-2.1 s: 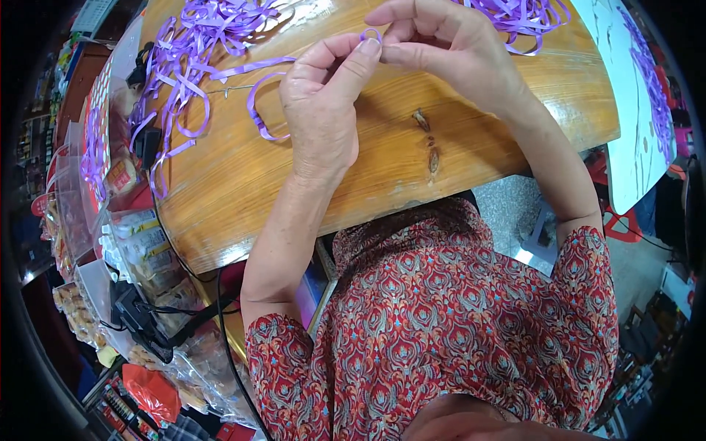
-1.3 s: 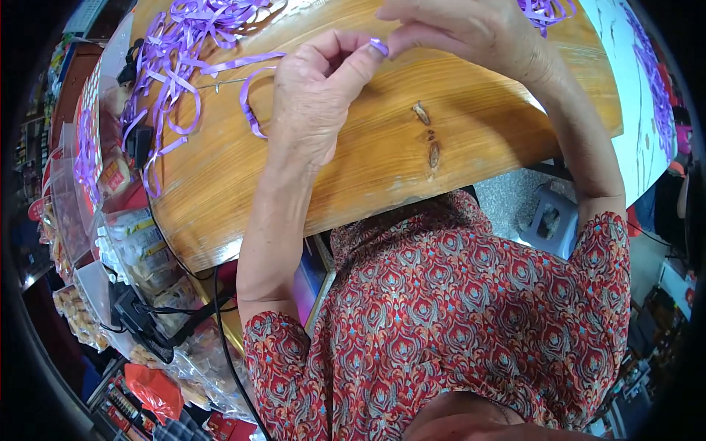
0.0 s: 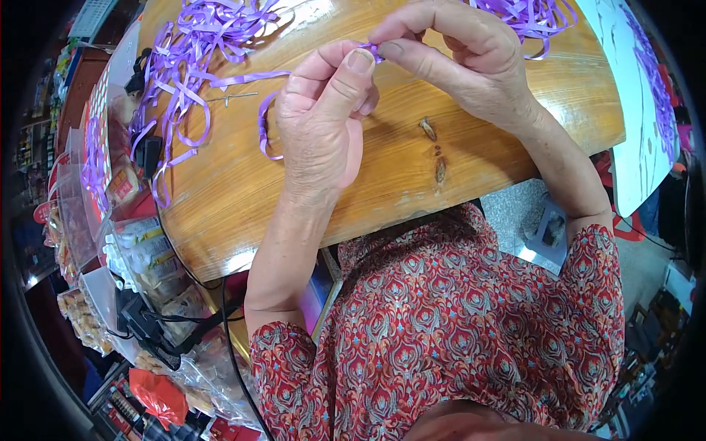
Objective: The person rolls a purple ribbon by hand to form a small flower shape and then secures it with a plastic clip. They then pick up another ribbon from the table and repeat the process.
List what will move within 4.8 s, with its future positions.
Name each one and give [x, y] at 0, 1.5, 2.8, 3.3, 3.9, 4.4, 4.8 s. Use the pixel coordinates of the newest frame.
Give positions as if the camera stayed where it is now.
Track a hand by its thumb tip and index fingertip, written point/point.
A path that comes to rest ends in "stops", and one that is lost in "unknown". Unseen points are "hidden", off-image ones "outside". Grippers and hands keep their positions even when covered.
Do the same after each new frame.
purple satin ribbon: [263, 115] [272, 106] [257, 130] [316, 85] [389, 84] [379, 41] [330, 67]
left hand: [355, 59]/[360, 50] [368, 66]/[368, 57] [352, 66]/[357, 55] [137, 131]/[152, 99] [351, 81]/[312, 34] [308, 83]/[310, 76] [315, 78]/[291, 41]
right hand: [398, 47]/[388, 36] [414, 40]/[402, 27] [368, 127]/[351, 89] [420, 62]/[414, 67] [414, 80]/[372, 34] [442, 31]/[423, 21] [417, 53]/[395, 37]

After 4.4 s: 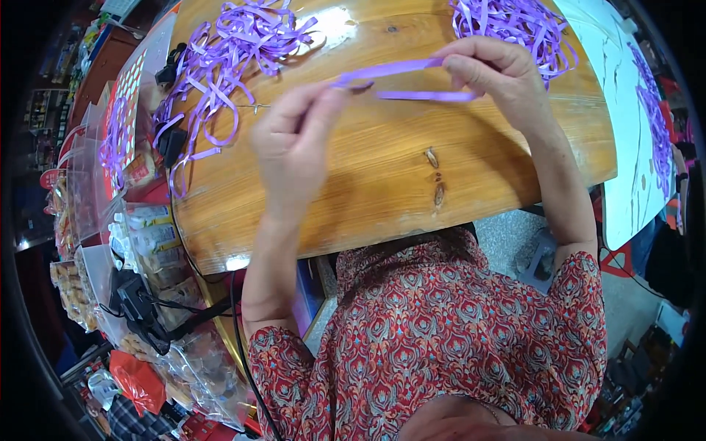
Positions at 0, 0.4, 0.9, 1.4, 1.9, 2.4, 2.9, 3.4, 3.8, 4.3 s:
purple satin ribbon: [397, 67] [352, 86] [359, 85] [322, 124] [404, 137] [380, 96] [407, 119] [400, 86] [401, 121] [407, 124]
left hand: [333, 96]/[335, 91] [339, 93]/[323, 58] [387, 75]/[386, 72] [416, 74]/[424, 80] [404, 77]/[409, 80] [398, 96]/[396, 91] [405, 87]/[402, 77] [414, 85]/[412, 74] [406, 83]/[406, 75] [407, 86]/[411, 80]
right hand: [450, 63]/[435, 53] [427, 81]/[410, 66] [442, 73]/[435, 58] [439, 83]/[433, 63] [449, 72]/[444, 62] [434, 101]/[435, 89] [431, 87]/[412, 74] [431, 80]/[422, 66] [423, 91]/[411, 71] [430, 90]/[415, 65]

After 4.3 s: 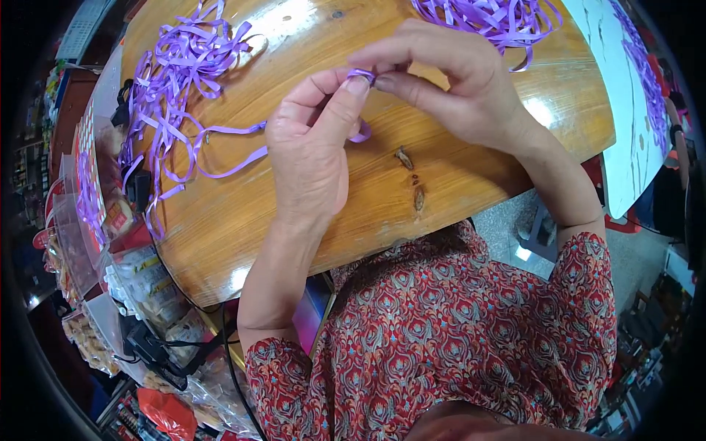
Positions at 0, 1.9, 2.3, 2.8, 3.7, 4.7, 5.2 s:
purple satin ribbon: [363, 132] [338, 92] [362, 127] [366, 128] [360, 147] [320, 120] [316, 98]
left hand: [356, 85]/[361, 76] [364, 83]/[360, 77] [350, 91]/[349, 74] [361, 89]/[357, 75] [340, 86]/[347, 73] [309, 69]/[300, 61] [348, 76]/[339, 62]
right hand: [384, 85]/[361, 58] [390, 71]/[392, 68] [379, 67]/[376, 72] [382, 67]/[377, 68] [391, 41]/[381, 34] [404, 92]/[386, 81] [377, 76]/[361, 63]

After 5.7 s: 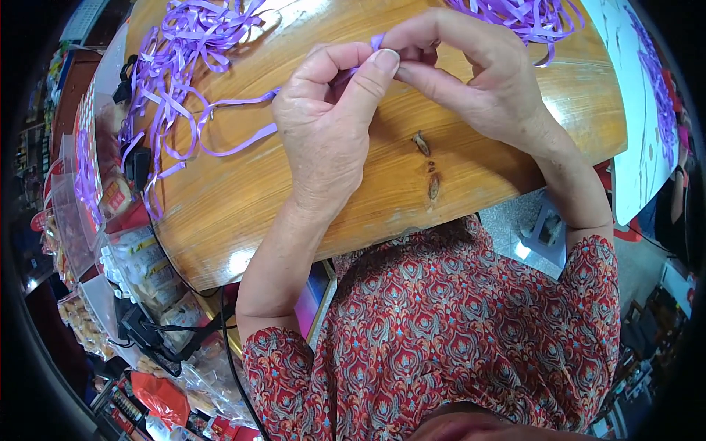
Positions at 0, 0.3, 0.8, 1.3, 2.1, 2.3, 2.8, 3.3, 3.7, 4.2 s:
purple satin ribbon: [349, 75] [372, 113] [374, 121] [352, 68] [380, 111] [356, 77] [362, 80] [362, 82] [360, 88] [344, 99]
left hand: [388, 58]/[382, 52] [374, 64]/[380, 51] [393, 70]/[394, 60] [393, 63]/[389, 57] [381, 73]/[384, 56] [393, 80]/[386, 61] [399, 85]/[396, 71] [401, 87]/[396, 76] [403, 90]/[402, 62] [394, 85]/[392, 65]
right hand: [420, 66]/[395, 27] [433, 76]/[402, 25] [447, 79]/[409, 41] [433, 76]/[426, 39] [431, 58]/[419, 36] [430, 72]/[417, 58] [443, 64]/[436, 49] [439, 81]/[441, 69] [443, 71]/[444, 64] [485, 70]/[476, 42]

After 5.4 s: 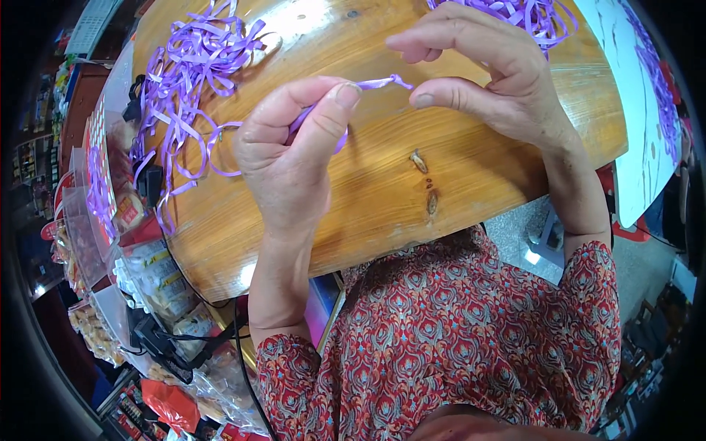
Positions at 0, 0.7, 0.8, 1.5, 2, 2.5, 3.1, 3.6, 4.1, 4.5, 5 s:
purple satin ribbon: [302, 117] [313, 120] [319, 121] [281, 102] [294, 165] [299, 203] [325, 98] [347, 70] [287, 108] [296, 158] [242, 214]
left hand: [344, 94]/[341, 83] [353, 98]/[352, 90] [359, 95]/[360, 89] [244, 146]/[243, 131] [259, 175]/[249, 127] [277, 187]/[279, 160] [203, 214]/[199, 205] [181, 229]/[181, 222] [165, 230]/[159, 221] [197, 215]/[184, 208] [257, 231]/[208, 192]
right hand: [425, 98]/[415, 51] [407, 98]/[398, 79] [417, 86]/[411, 72] outside [353, 122]/[305, 77] [317, 184]/[287, 171] [552, 10]/outside [618, 10]/outside unknown

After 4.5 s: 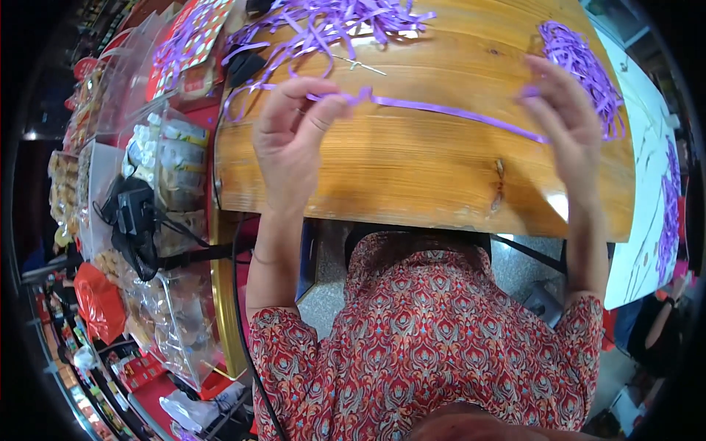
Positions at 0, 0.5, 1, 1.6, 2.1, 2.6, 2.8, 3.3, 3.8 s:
purple satin ribbon: [463, 114] [408, 118] [434, 144] [430, 117] [420, 141] [422, 139] [428, 123] [448, 132] [432, 123]
left hand: [334, 98]/[327, 83] [412, 139]/[394, 82] [419, 128]/[412, 103] [386, 103]/[383, 86] [389, 122]/[387, 107] [404, 116]/[411, 102] [414, 120]/[420, 106] [429, 113]/[428, 88] [404, 93]/[409, 80]
right hand: [534, 105]/[533, 61] [434, 139]/[424, 113] [441, 123]/[438, 119] [447, 122]/[430, 103] [460, 123]/[447, 90] [460, 113]/[447, 87] [460, 109]/[444, 86] [458, 104]/[446, 88] [452, 99]/[448, 70]

